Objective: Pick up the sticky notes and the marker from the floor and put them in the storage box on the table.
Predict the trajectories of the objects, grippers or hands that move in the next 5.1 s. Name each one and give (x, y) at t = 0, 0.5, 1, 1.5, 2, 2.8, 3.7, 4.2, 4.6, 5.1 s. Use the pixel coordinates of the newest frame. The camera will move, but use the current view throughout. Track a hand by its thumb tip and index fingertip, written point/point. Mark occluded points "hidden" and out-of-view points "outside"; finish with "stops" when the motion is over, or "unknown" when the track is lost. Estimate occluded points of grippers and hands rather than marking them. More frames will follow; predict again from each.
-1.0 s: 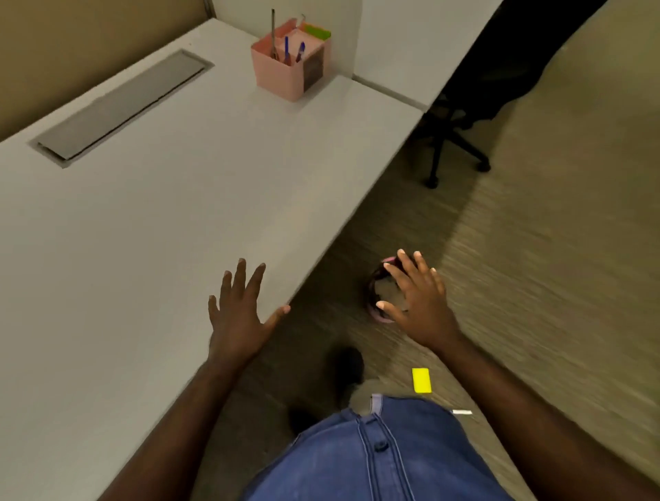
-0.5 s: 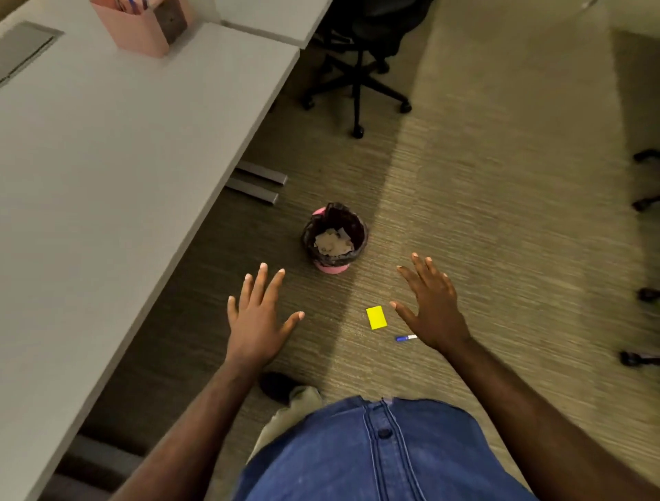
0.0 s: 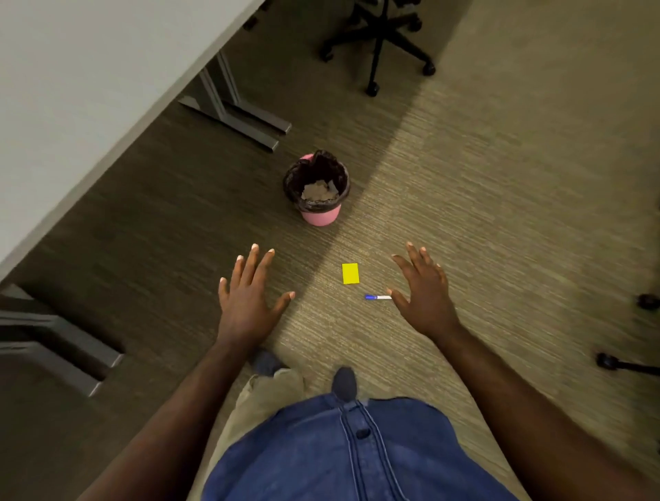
yellow sticky note pad: (351, 273) (351, 273) (351, 273) (351, 273) (351, 273) (350, 273) (336, 178) (239, 82) (120, 22) outside
white marker with blue cap: (378, 297) (378, 297) (378, 297) (378, 297) (378, 297) (381, 303) (392, 172) (336, 66) outside outside
left hand: (292, 293)/(270, 251) (326, 369)/(304, 321) (396, 394)/(382, 344) (415, 311)/(405, 282) (375, 293)/(370, 276) (359, 276)/(344, 277) (338, 180)/(334, 177) (239, 86)/(236, 78) (121, 23)/(121, 24) outside
right hand: (392, 293)/(396, 257) (422, 353)/(424, 315) (480, 377)/(489, 341) (456, 317)/(452, 293) (398, 305)/(397, 289) (386, 307)/(387, 302) (392, 177)/(387, 173) (332, 75)/(326, 70) (228, 2)/outside outside

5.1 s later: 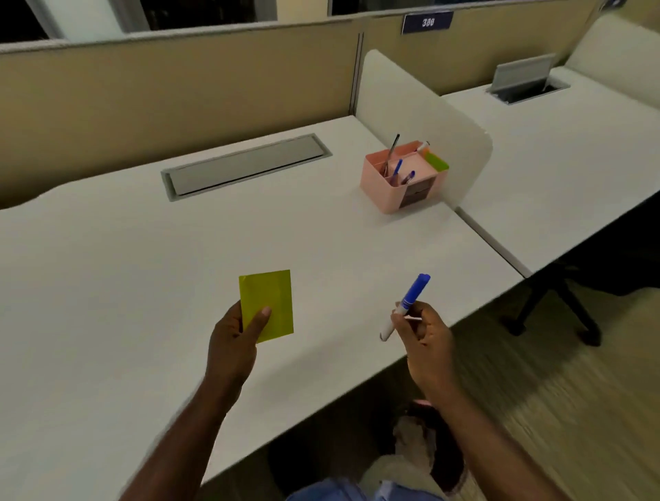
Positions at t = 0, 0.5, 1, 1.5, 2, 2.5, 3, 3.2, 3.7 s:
yellow sticky note pad: (267, 305) (291, 218) (331, 201) (343, 200) (348, 199) (432, 132) (436, 153) (438, 153) (432, 155)
white marker with blue cap: (404, 307) (425, 178) (417, 130) (408, 141) stops
left hand: (266, 303)/(268, 296) (290, 219)/(293, 212) (327, 205)/(325, 212) (337, 201)/(333, 207) (342, 201)/(339, 203) (315, 233)/(286, 205) (302, 259)/(270, 239) (301, 262)/(271, 243) (295, 267)/(268, 246)
right hand: (395, 311)/(397, 304) (414, 185)/(421, 179) (414, 136)/(418, 133) (408, 145)/(412, 144) (363, 188)/(360, 173) (448, 135)/(451, 134) (448, 152)/(451, 152) (453, 150)/(454, 151) (437, 166)/(441, 164)

